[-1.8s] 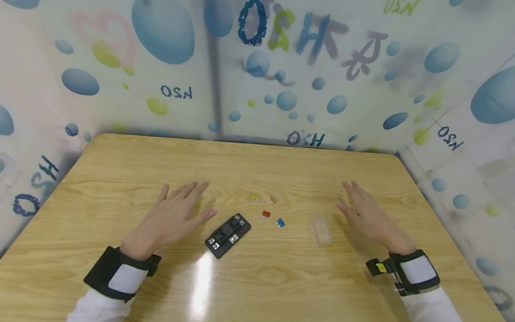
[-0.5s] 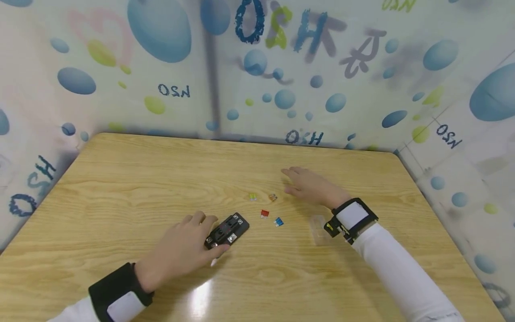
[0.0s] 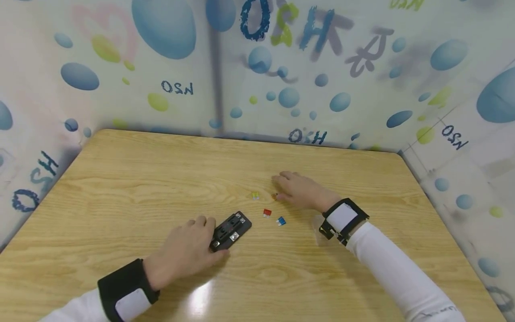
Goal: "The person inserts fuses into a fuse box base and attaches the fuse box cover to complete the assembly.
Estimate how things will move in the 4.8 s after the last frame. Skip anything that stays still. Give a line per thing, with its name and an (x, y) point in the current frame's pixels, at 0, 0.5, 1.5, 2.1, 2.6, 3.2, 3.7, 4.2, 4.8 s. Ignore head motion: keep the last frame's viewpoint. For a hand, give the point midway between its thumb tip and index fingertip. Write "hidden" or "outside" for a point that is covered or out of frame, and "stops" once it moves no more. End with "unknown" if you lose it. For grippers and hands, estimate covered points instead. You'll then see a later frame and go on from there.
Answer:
orange blade fuse: (275, 197) (275, 197) (276, 198) (281, 199) (285, 197) (280, 192) (278, 180) (262, 171) (234, 199)
right hand: (270, 187) (268, 191) (271, 197) (275, 198) (276, 197) (274, 192) (272, 178) (257, 169) (230, 200)

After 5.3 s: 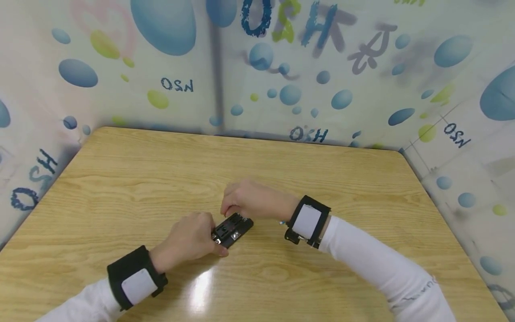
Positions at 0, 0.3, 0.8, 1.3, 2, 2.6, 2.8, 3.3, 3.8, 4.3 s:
right hand: (221, 215) (219, 222) (216, 230) (218, 228) (214, 230) (217, 232) (221, 230) (221, 227) stops

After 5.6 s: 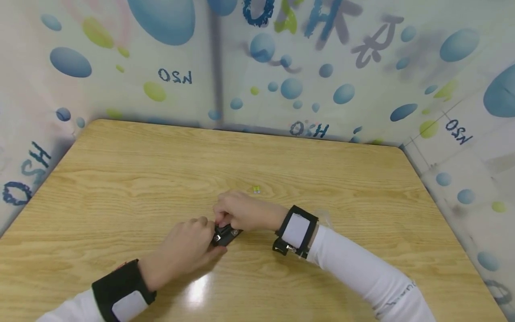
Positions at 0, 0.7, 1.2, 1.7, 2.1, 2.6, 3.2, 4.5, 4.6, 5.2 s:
yellow blade fuse: (257, 189) (257, 189) (257, 189) (257, 189) (257, 189) (259, 190) (261, 192) (275, 178) (274, 174) (266, 172)
right hand: (218, 226) (236, 195) (255, 183) (253, 182) (248, 191) (254, 192) (254, 192) (269, 174) (269, 171) (258, 169)

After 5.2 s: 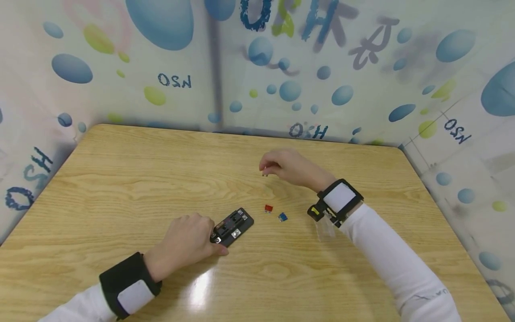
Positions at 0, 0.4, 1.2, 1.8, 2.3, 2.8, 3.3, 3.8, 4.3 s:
yellow blade fuse: (265, 174) (252, 181) (234, 196) (234, 205) (233, 215) (233, 216) hidden hidden hidden
right hand: (257, 171) (245, 178) (229, 194) (228, 205) (228, 215) (229, 216) (233, 214) stops

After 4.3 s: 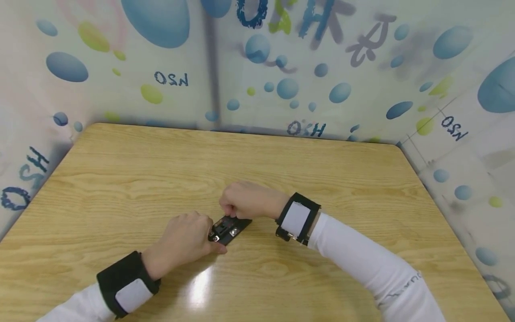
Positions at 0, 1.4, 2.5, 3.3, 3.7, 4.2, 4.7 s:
right hand: (233, 212) (231, 215) (227, 220) (238, 201) (249, 198) (258, 200) (259, 211)

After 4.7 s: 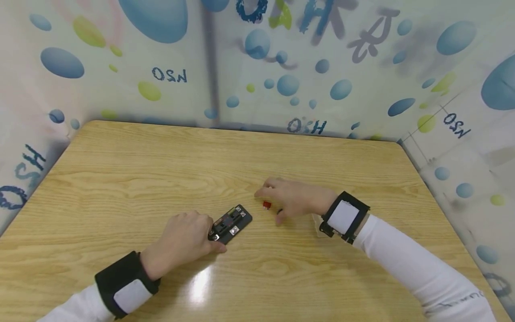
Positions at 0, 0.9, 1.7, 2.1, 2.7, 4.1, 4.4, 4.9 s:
red blade fuse: (266, 205) hidden (267, 204) (267, 203) (268, 198) (250, 187) (240, 192) (236, 194)
right hand: (259, 210) (263, 208) (263, 205) (263, 204) (263, 199) (243, 187) (235, 191) (230, 194)

